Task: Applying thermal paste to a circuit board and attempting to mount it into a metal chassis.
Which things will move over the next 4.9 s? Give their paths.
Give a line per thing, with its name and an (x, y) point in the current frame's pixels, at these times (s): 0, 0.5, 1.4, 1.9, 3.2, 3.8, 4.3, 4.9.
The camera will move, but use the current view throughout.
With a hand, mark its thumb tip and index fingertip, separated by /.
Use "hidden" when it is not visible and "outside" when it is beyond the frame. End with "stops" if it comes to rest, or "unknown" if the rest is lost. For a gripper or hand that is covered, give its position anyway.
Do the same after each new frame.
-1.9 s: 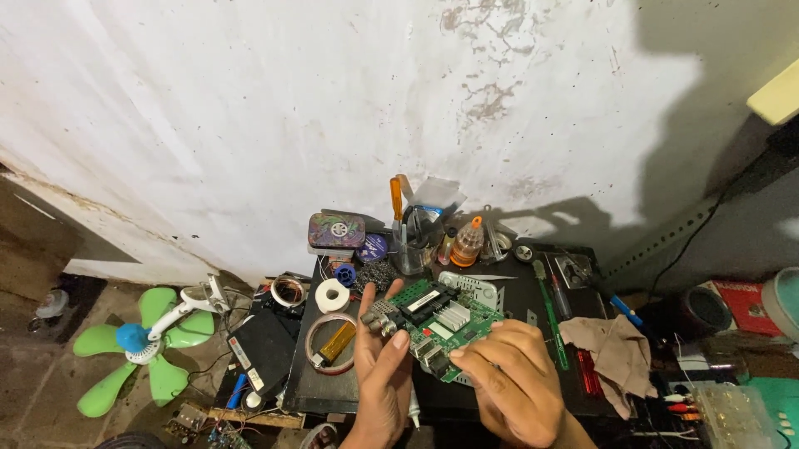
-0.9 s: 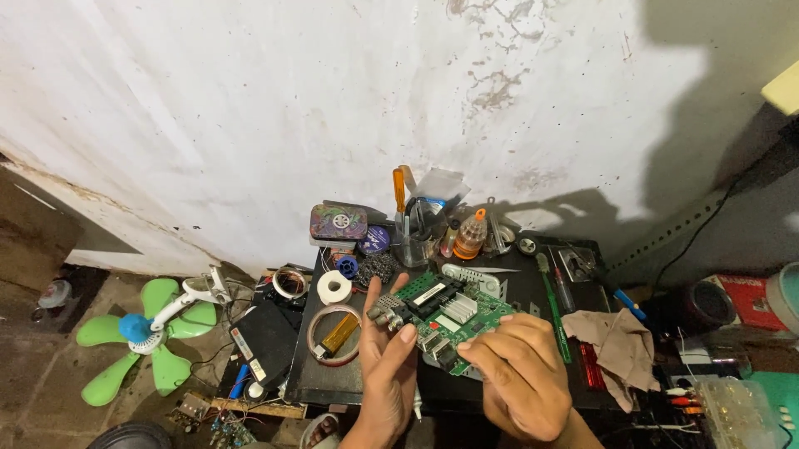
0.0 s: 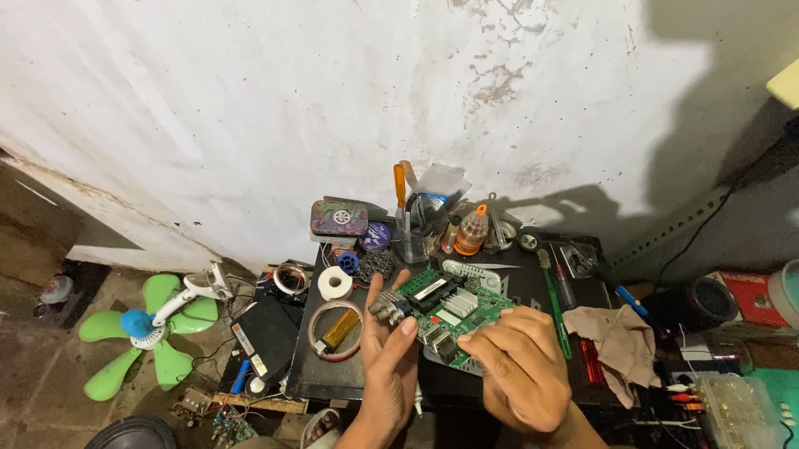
left hand: (410, 318)/(380, 273) (410, 319)/(380, 272) (407, 321)/(372, 267) (406, 321)/(371, 267) (411, 313)/(390, 277) (479, 364)/(452, 295) (443, 333)/(450, 308) (442, 335)/(444, 314)
right hand: (474, 352)/(461, 340) (471, 351)/(461, 340) (464, 354)/(458, 348) (464, 352)/(459, 348) (489, 319)/(476, 315) (477, 318)/(463, 316) (460, 325)/(452, 321) (461, 321)/(450, 319)

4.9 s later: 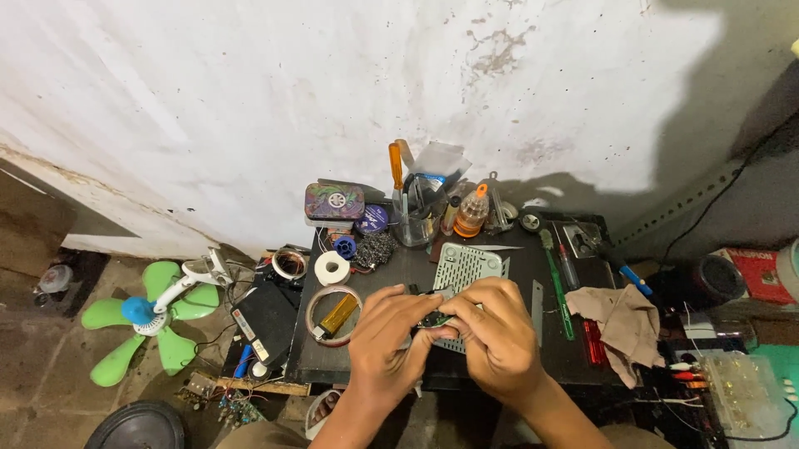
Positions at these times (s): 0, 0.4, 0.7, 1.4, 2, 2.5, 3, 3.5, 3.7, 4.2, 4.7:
green circuit board with silver heatsink: (441, 309) (446, 304) (448, 304) (431, 289) (426, 283) (422, 275) (405, 264) (408, 278) (407, 286) (417, 309) (426, 326)
left hand: (438, 324)/(441, 302) (432, 339)/(444, 326) (473, 402)/(401, 292) (392, 283)/(385, 304) (390, 284)/(375, 309) (385, 285)/(377, 307) (380, 292)/(362, 317) (373, 313)/(350, 309) (357, 321)/(359, 319) (362, 313)/(371, 309) (383, 313)/(386, 311)
right hand: (458, 309)/(447, 307) (467, 332)/(454, 324) (475, 342)/(463, 325) (460, 329)/(445, 325) (458, 332)/(447, 324) (453, 331)/(454, 321) (498, 290)/(463, 299) (465, 317)/(455, 342) (460, 338)/(447, 342) (468, 330)/(433, 324) (447, 373)/(480, 368)

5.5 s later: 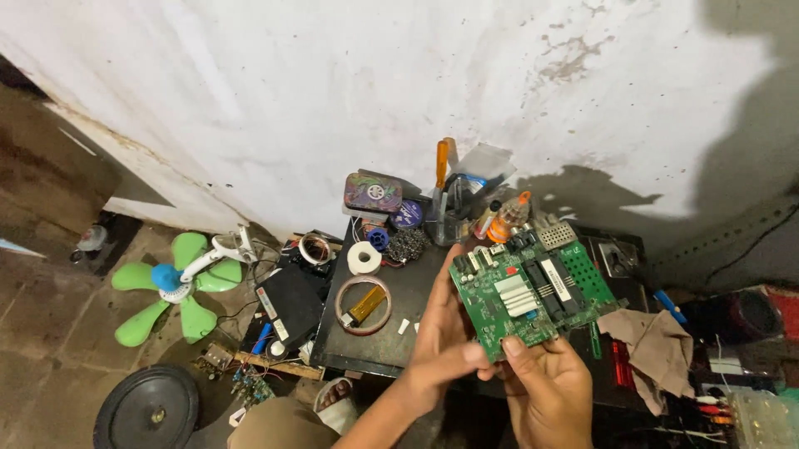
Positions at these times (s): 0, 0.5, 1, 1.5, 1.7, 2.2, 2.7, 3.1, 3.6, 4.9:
green circuit board with silver heatsink: (533, 288) (580, 343) (563, 354) (501, 300) (488, 291) (512, 328) (521, 350) stops
left hand: (487, 347)/(459, 242) (527, 341)/(509, 300) (516, 342)/(522, 319) (460, 295)/(459, 270) (447, 287)/(459, 267) (474, 316)/(490, 308) (478, 329)/(496, 309) (477, 327)/(494, 308) (475, 329)/(479, 299) (481, 328)/(495, 300)
right hand: (507, 344)/(512, 325) (538, 381)/(544, 361) (533, 407)/(524, 387) (564, 351)/(553, 348) (572, 314)/(560, 309) (509, 299)/(505, 287) (482, 301)/(468, 294) (475, 298)/(466, 295) stops

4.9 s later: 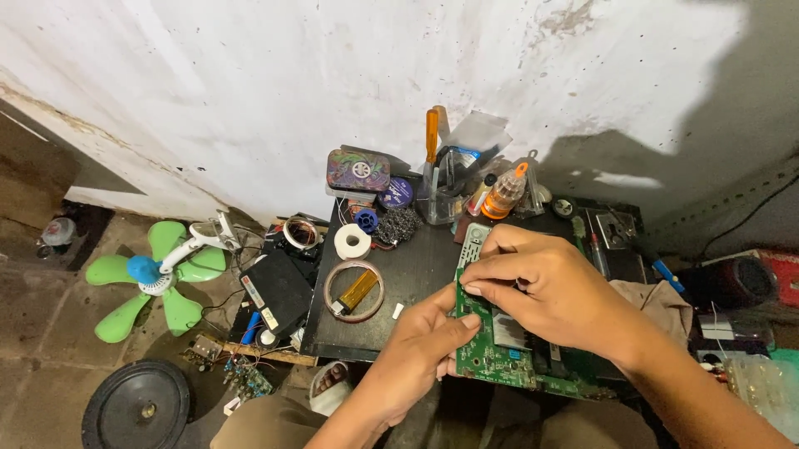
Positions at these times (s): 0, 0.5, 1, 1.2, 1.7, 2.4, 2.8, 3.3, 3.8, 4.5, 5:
green circuit board with silver heatsink: (527, 337) (525, 331) (522, 326) (525, 332) (536, 346) (532, 350) (542, 352) (542, 324) (532, 311) stops
left hand: (479, 317)/(493, 284) (474, 315)/(493, 283) (464, 316)/(469, 273) (466, 321)/(469, 274) (485, 341)/(470, 296) (467, 336)/(465, 297) (489, 347)/(488, 339) (496, 341)/(482, 346) (479, 343)/(481, 337) stops
right hand: (472, 287)/(457, 281) (472, 282)/(455, 275) (606, 228)/(613, 190) (616, 280)/(598, 258) (621, 317)/(609, 299) (617, 326)/(609, 304) (628, 326)/(618, 306) (551, 373)/(552, 354) (471, 334)/(471, 325) stops

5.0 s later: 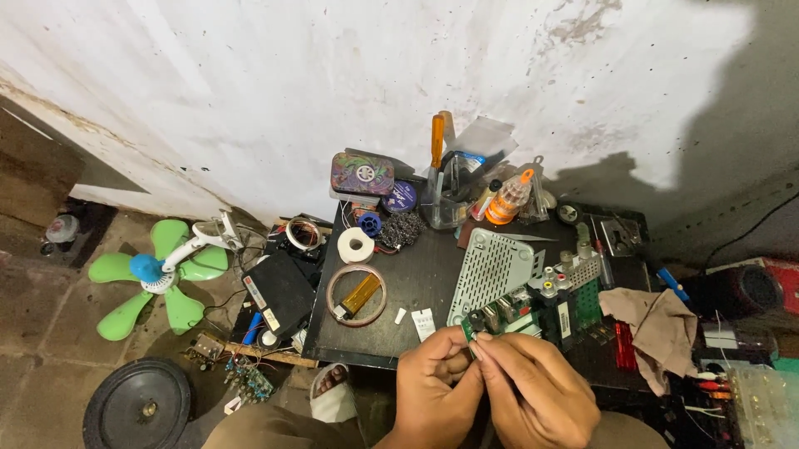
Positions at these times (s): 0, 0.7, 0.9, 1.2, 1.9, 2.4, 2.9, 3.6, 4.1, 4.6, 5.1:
green circuit board with silver heatsink: (538, 321) (539, 321) (537, 320) (536, 321) (536, 318) (534, 318) (531, 315) (538, 326) (544, 336) stops
left hand: (486, 353)/(488, 346) (487, 350)/(490, 346) (487, 351)/(490, 342) (487, 349)/(489, 343) (489, 349)/(491, 339) (491, 348)/(494, 330) (479, 335)/(456, 334) (487, 337)/(484, 324) (486, 337)/(487, 299) (477, 334)/(463, 311) (476, 333)/(469, 311)
right hand: (483, 346)/(480, 339) (481, 337)/(482, 332) (484, 339)/(480, 334) (482, 340)/(480, 335) (483, 335)/(485, 330) (482, 340)/(484, 328) (596, 357)/(584, 379) (551, 346)/(552, 380) (554, 359)/(554, 398) (557, 360)/(566, 402) (554, 362)/(564, 401)

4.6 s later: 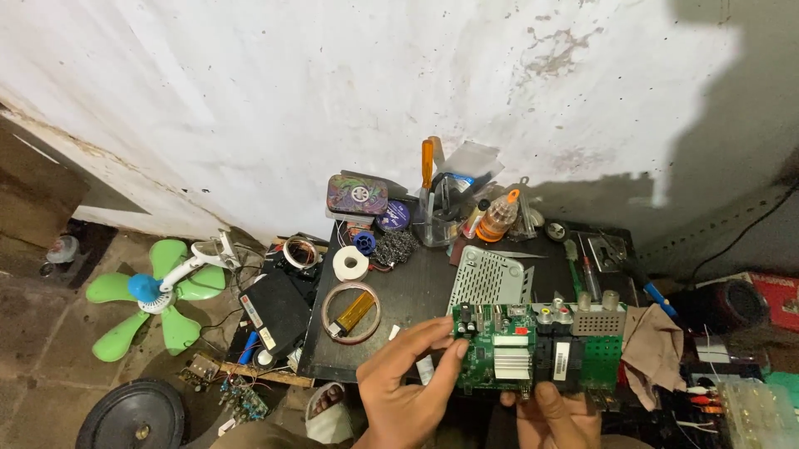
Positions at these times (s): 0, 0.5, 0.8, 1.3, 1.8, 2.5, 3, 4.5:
green circuit board with silver heatsink: (536, 353) (533, 354) (532, 354) (532, 357) (533, 358) (530, 356) (526, 347) (497, 331)
left hand: (463, 346)/(450, 324) (462, 345)/(455, 324) (457, 343)/(454, 325) (456, 342)/(453, 326) (456, 339)/(456, 330) (455, 337)/(450, 307) (454, 332)/(449, 308) (439, 311)/(435, 298)
right hand: (546, 374)/(556, 415) (543, 375)/(554, 414) (541, 376)/(552, 422) (541, 379)/(554, 419) (541, 378)/(563, 418) (542, 378)/(559, 414) (537, 371)/(530, 389) (563, 345)/(539, 342)

